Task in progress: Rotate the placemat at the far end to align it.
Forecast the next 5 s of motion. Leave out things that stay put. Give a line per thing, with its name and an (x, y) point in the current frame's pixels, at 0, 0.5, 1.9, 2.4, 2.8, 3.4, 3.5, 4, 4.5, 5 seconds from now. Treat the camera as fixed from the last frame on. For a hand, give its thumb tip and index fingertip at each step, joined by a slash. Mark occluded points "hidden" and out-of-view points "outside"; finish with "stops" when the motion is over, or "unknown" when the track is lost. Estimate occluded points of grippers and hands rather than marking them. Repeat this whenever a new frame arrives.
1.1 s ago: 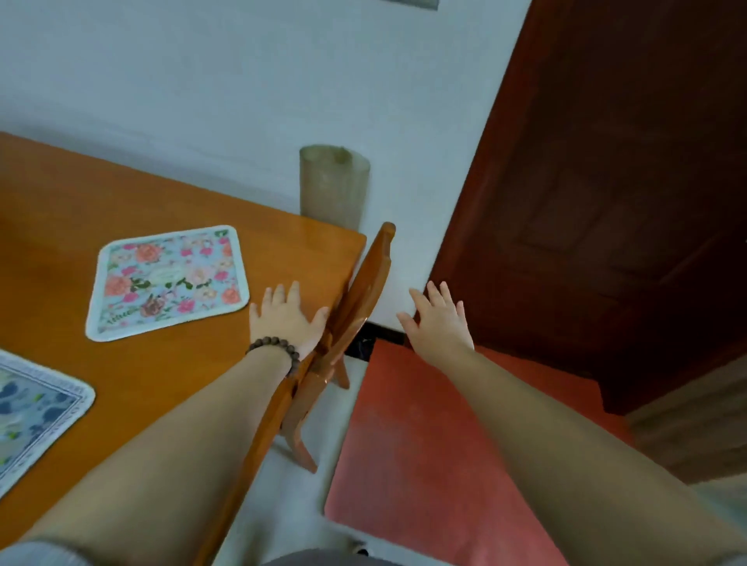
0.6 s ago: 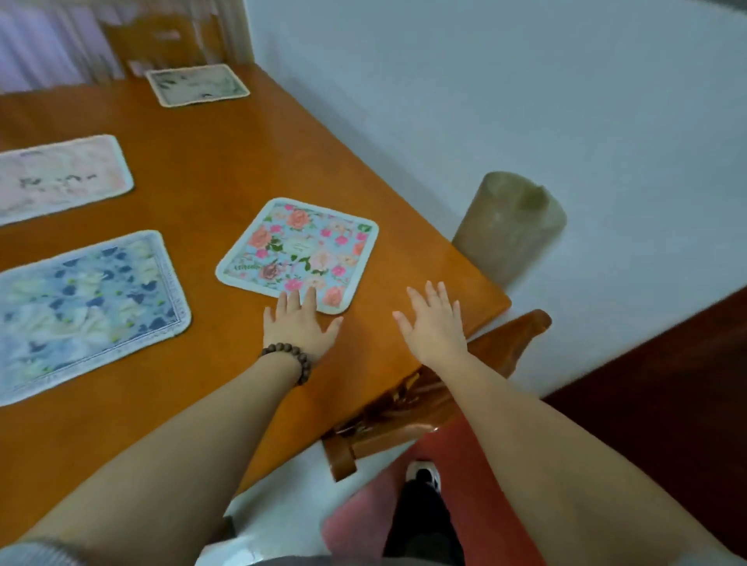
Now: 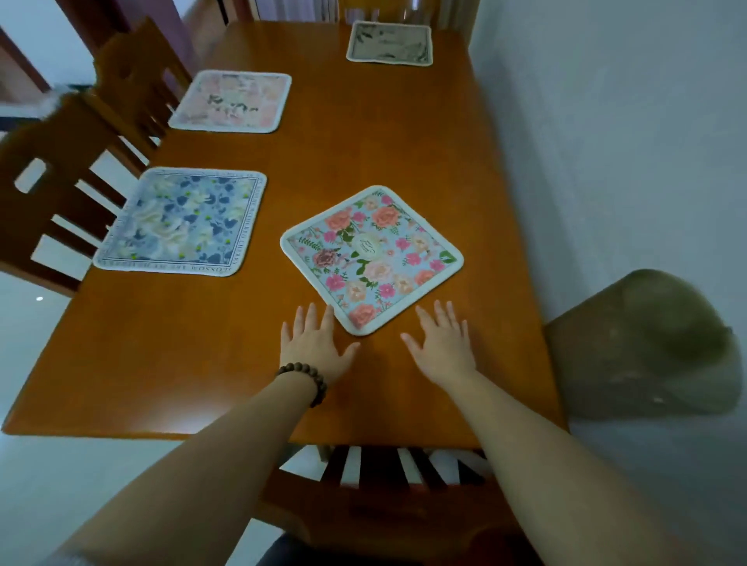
light blue placemat with pink roses: (371, 251) (369, 252) (369, 286) (360, 335) (361, 337) (361, 339) (364, 335) (372, 347) (373, 342) (374, 340)
left hand: (358, 338)/(328, 299) (374, 343)/(361, 290) (346, 341)/(352, 335) (379, 405)/(383, 383) (340, 336)/(329, 278) (324, 329)/(308, 284) (319, 339)/(301, 294) (308, 382)/(283, 337) (333, 407)/(310, 346) (331, 437)/(317, 348)
right hand: (403, 329)/(420, 301) (358, 332)/(377, 290) (410, 358)/(398, 346) (384, 420)/(410, 359) (373, 421)/(408, 350) (402, 395)/(413, 342) (418, 380)/(422, 335) (436, 349)/(448, 319) (403, 375)/(430, 336) (395, 439)/(429, 361)

